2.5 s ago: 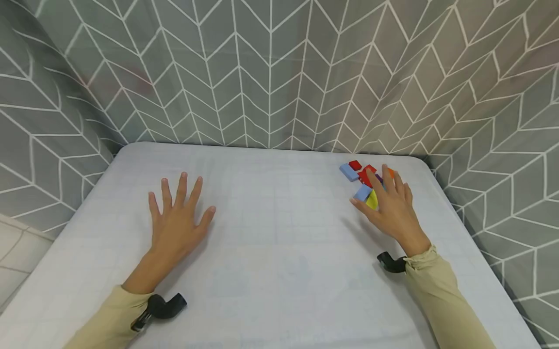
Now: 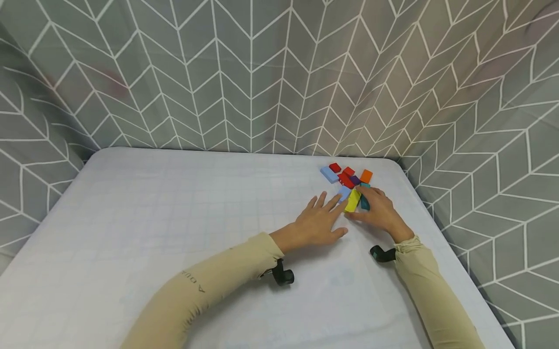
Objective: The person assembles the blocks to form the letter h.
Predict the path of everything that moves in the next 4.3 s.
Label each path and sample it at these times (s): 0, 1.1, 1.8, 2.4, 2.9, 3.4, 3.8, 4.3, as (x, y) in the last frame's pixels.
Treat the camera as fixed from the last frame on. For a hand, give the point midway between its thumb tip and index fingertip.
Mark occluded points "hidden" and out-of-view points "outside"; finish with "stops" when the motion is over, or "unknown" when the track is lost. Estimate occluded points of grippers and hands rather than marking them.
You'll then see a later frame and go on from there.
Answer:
long yellow block: (353, 201) (344, 192) (316, 189) (282, 198) (257, 205) (233, 214) (223, 223) (214, 240)
right hand: (351, 202) (343, 194) (315, 193) (279, 200) (253, 209) (229, 218) (218, 227) (209, 244)

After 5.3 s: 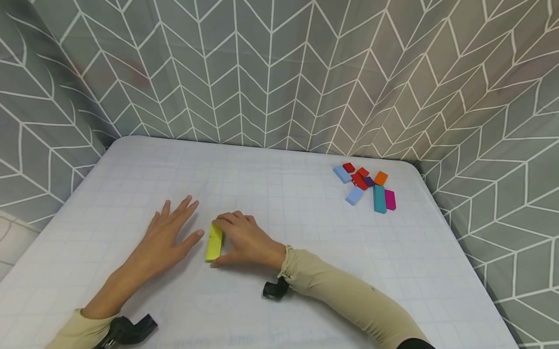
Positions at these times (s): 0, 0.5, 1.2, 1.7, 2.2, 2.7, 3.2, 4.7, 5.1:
right hand: (208, 246) (213, 248) (266, 222) (292, 210) (317, 203) (338, 200) (351, 197) (377, 201) (376, 204)

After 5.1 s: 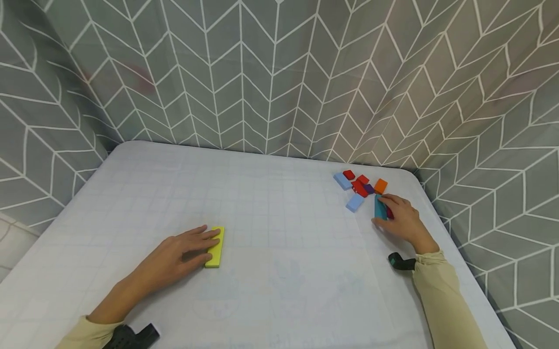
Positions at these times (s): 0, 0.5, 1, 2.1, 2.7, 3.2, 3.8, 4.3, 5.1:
long teal block: (380, 207) (380, 208) (379, 210) (380, 206) (379, 207) (379, 206) (375, 202) (374, 199) (356, 190)
right hand: (376, 210) (378, 212) (379, 213) (381, 209) (380, 209) (379, 208) (375, 206) (374, 203) (354, 193)

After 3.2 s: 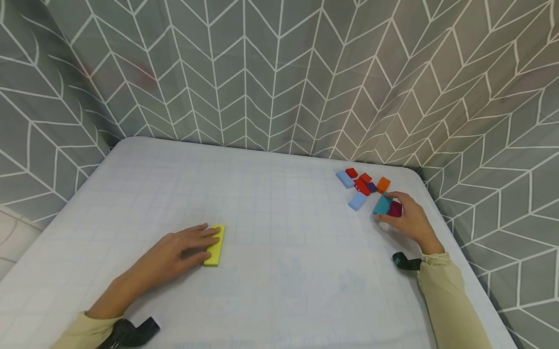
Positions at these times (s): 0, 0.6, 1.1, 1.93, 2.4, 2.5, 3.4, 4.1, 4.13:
long teal block: (383, 206) (379, 202) (377, 199) (358, 189) (348, 189) (345, 189) (313, 188) (291, 192) (290, 192)
right hand: (382, 207) (378, 204) (376, 202) (357, 191) (347, 190) (343, 190) (310, 191) (286, 195) (286, 195)

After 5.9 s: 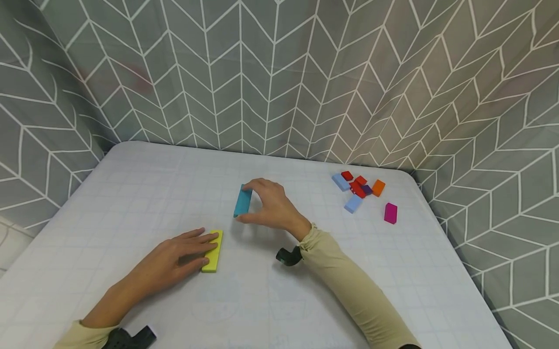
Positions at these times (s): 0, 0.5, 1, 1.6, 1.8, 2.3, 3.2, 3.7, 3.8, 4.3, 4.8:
long teal block: (243, 202) (233, 207) (227, 211) (223, 214) stops
left hand: (209, 256) (209, 256) (209, 257) (209, 257) (209, 257) (210, 256) (211, 250) (214, 231) stops
right hand: (237, 205) (227, 209) (221, 211) (216, 214) (214, 215) (214, 217) (227, 213) (260, 211) (264, 211) (303, 196) (350, 185)

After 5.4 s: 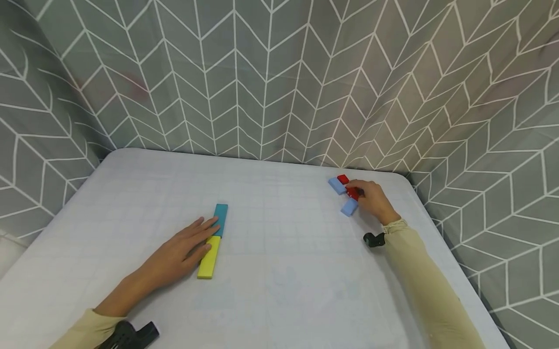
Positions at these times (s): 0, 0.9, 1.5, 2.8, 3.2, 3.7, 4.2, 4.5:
right hand: (354, 192) (355, 195) (350, 187) (364, 178) (342, 186) (337, 187) (333, 184) (329, 180)

